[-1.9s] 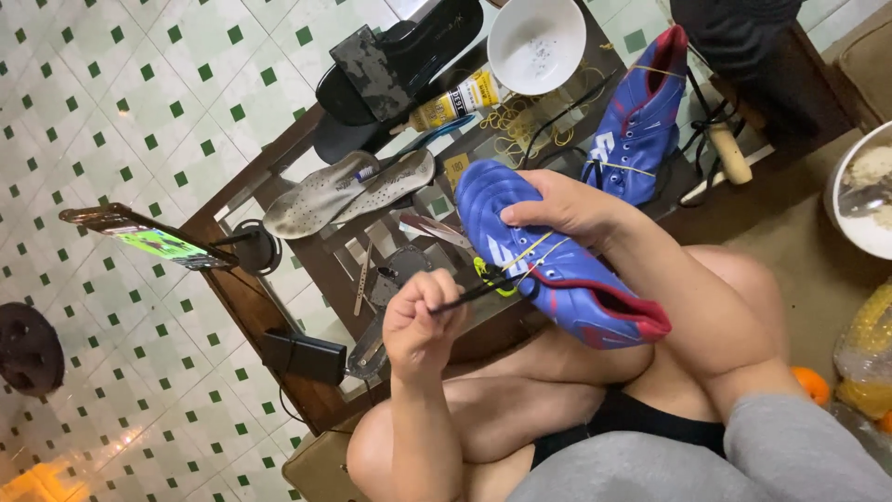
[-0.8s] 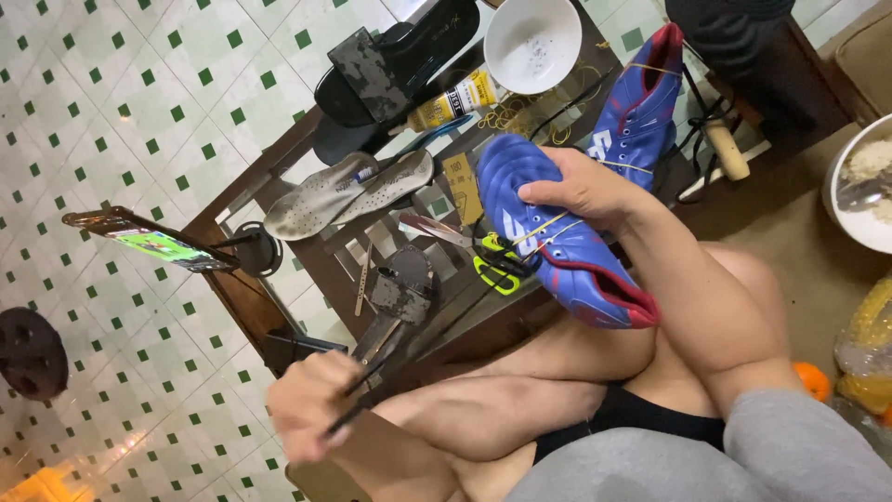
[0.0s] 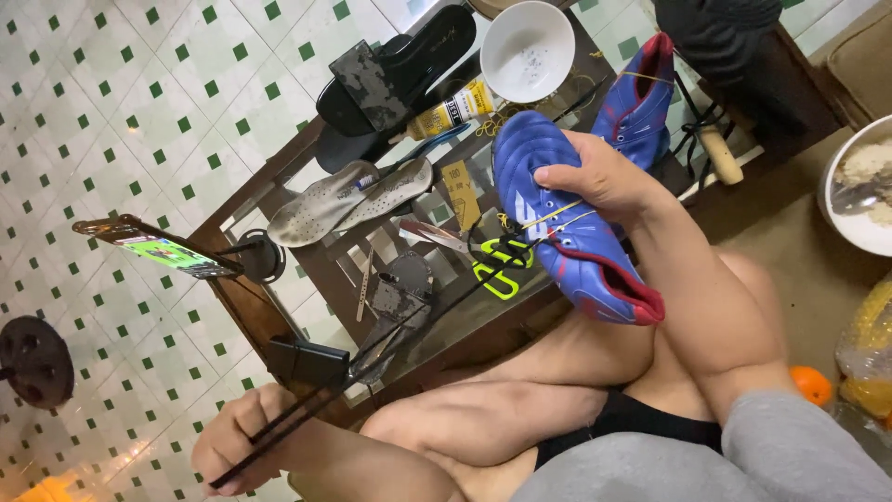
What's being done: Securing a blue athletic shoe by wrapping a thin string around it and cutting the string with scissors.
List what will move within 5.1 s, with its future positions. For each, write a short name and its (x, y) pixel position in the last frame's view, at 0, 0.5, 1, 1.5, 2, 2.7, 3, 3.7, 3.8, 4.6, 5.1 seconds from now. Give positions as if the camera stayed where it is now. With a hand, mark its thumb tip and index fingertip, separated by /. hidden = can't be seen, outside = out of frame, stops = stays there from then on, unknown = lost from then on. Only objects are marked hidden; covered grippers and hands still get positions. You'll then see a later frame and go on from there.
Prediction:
blue athletic shoe with red lining: (570, 226) (567, 230) (535, 244) (484, 230) (483, 231) (462, 230) (466, 230) (513, 223) (512, 227) (501, 235) (513, 208)
black shoelace: (390, 344) (360, 318) (453, 291) (438, 255) (444, 254) (420, 248) (425, 248) (455, 250) (457, 278) (438, 231) (444, 217)
thin yellow rubber band: (569, 223) (567, 238) (541, 261) (486, 243) (478, 255) (471, 250) (473, 263) (519, 227) (519, 236) (504, 252) (515, 247)
thin yellow rubber band: (551, 215) (553, 227) (527, 249) (477, 229) (475, 238) (458, 226) (463, 228) (497, 213) (493, 226) (482, 237) (489, 208)
left hand: (223, 483)/(240, 479) (201, 392)/(213, 408) (396, 290)/(352, 256) (511, 293)/(510, 245) (520, 295)/(495, 253) (495, 282)/(471, 260) (503, 280)/(474, 259) (434, 261)/(441, 249) (412, 243)/(391, 219) (483, 251)/(482, 258) (496, 259)/(494, 271)
right hand: (541, 179)/(530, 161) (548, 192)/(530, 157) (516, 215)/(507, 163) (500, 202)/(504, 149) (494, 239)/(507, 244) (500, 252)/(509, 251) (514, 271)/(507, 272) (505, 187)/(509, 202) (502, 194)/(504, 207) (481, 222)/(489, 220) (500, 187)/(507, 197)

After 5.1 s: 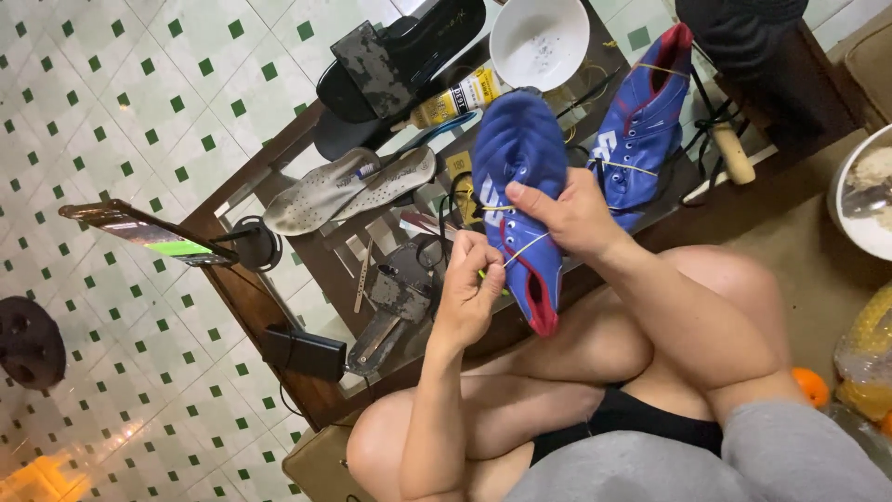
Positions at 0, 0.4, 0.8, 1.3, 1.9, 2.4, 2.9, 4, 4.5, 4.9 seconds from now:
blue athletic shoe with red lining: (521, 209) (500, 208) (474, 204) (456, 206) (477, 213) (470, 212) (478, 203) (569, 179) (472, 212) (461, 221)
black shoelace: (449, 216) (448, 216) (427, 249) (415, 223) (432, 228) (427, 222) (441, 225) (476, 213) (429, 235) hidden
thin yellow rubber band: (523, 250) (507, 248) (476, 257) (482, 252) (499, 262) (494, 255) (504, 254) hidden (500, 261) (481, 263)
thin yellow rubber band: (496, 208) (479, 210) (469, 205) (455, 207) (479, 209) (470, 208) (480, 208) hidden (472, 210) (461, 213)
left hand: (503, 263)/(500, 274) (529, 269)/(487, 275) (500, 266)/(475, 273) (495, 257)/(474, 269) (512, 274)/(479, 283) (512, 265)/(480, 277) (511, 256)/(493, 270) (525, 276)/(532, 266) (505, 270)/(491, 245) (457, 268)/(457, 221)
right hand: (508, 187)/(515, 196) (490, 190)/(499, 199) (479, 247)/(475, 247) (490, 234)/(513, 241) (513, 234)/(536, 263) (512, 221)/(538, 251) (540, 242)/(556, 253) (517, 208)/(634, 94) (525, 206)/(505, 167) (505, 247)/(502, 253)

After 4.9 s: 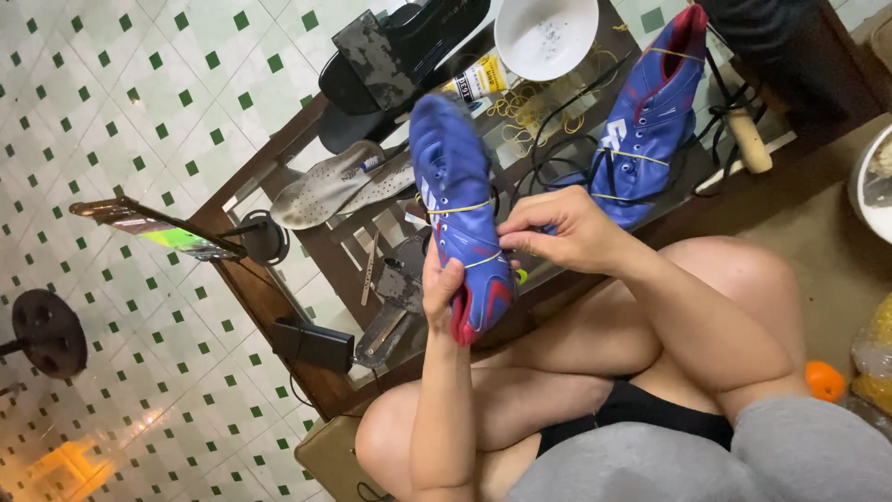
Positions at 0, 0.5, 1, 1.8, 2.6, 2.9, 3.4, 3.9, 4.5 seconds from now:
blue athletic shoe with red lining: (461, 218) (467, 226) (477, 229) (473, 227) (390, 227) (384, 228) (383, 239) (408, 234) (387, 223)
thin yellow rubber band: (482, 259) (474, 265) (481, 267) (487, 272) (447, 252) (455, 291) (465, 268) (452, 261) (480, 287)
thin yellow rubber band: (461, 209) (469, 214) (481, 213) (474, 218) (393, 226) (388, 231) (365, 228) (407, 220) (383, 218)
left hand: (457, 265)/(458, 217) (436, 251)/(488, 232) (448, 261)/(490, 237) (457, 262)/(469, 237) (428, 252)/(397, 243) (429, 247)/(395, 242) (379, 246)/(379, 238) (415, 259)/(409, 244) (414, 246)/(393, 235)
right hand: (505, 244)/(502, 250) (503, 260)/(496, 264) (502, 258)/(505, 258) (514, 270)/(521, 278) (494, 320)/(488, 299) (485, 306)/(501, 307) (488, 272)/(511, 276) (501, 251)/(484, 248) (509, 307)/(522, 313)

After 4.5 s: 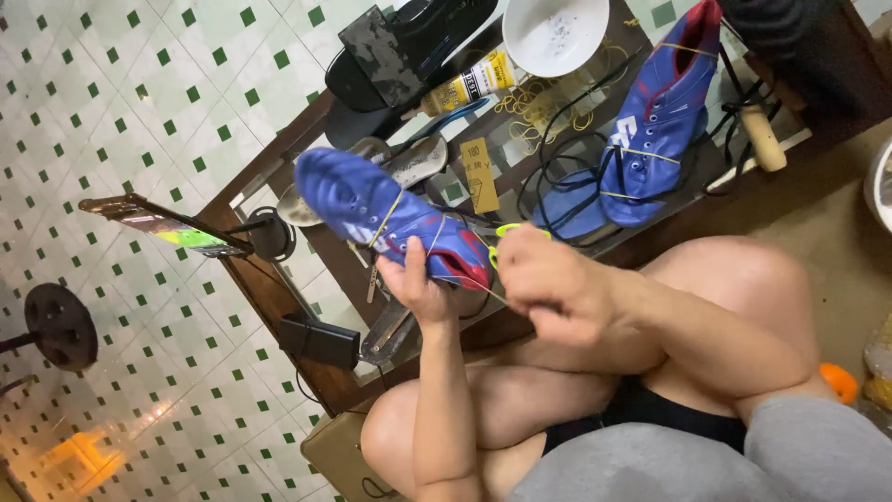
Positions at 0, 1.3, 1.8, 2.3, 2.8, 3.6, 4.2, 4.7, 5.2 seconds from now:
blue athletic shoe with red lining: (392, 223) (433, 232) (425, 234) (406, 225) (389, 235) (384, 242) (476, 227) (490, 231) (488, 247)
black shoelace: hidden (400, 259) (408, 281) (383, 267) (373, 285) (454, 231) (429, 245) (442, 244) (431, 241)
thin yellow rubber band: (485, 289) (486, 266) (495, 251) (479, 290) (506, 268) hidden hidden hidden hidden
thin yellow rubber band: (387, 218) (434, 231) (440, 237) (402, 225) (389, 236) (376, 235) (468, 231) (482, 235) (491, 237)
left hand: (418, 246)/(397, 235) (452, 264)/(422, 245) (480, 255)/(421, 244) (427, 241)/(389, 241) (420, 247)/(364, 252) (380, 258)/(381, 247) (487, 257)/(458, 230) (500, 260)/(473, 237) (478, 267)/(465, 239)
right hand: (515, 309)/(528, 315) (514, 264)/(508, 259) (502, 258)/(509, 264) (521, 324)/(527, 323) (535, 291)/(548, 292) (532, 236)/(535, 236) (497, 230)/(494, 227) (501, 227)/(510, 226) (525, 211)/(562, 225)

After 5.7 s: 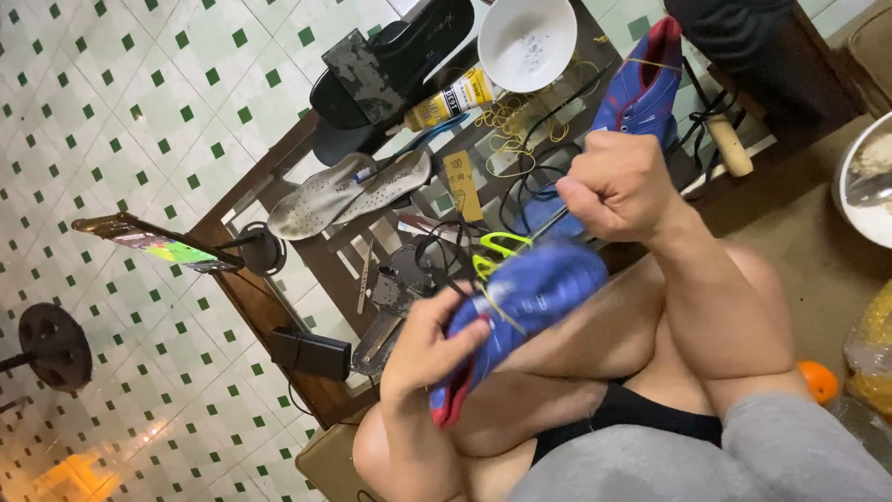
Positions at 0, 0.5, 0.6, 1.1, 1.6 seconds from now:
blue athletic shoe with red lining: (509, 315) (496, 304) (498, 304) (476, 252) (459, 255)
black shoelace: (446, 258) (457, 249) (451, 249) (427, 235) (410, 256)
thin yellow rubber band: (502, 307) (489, 272) (489, 269) (468, 248) (459, 249)
left hand: (481, 330)/(485, 296) (502, 313)/(497, 280) (502, 301)/(492, 271) (473, 274)/(453, 255) (457, 277)/(436, 259)
right hand: (555, 187)/(597, 213) (491, 260)/(500, 259) (489, 260)/(508, 257) (487, 245)/(503, 249) (502, 252)/(497, 246)

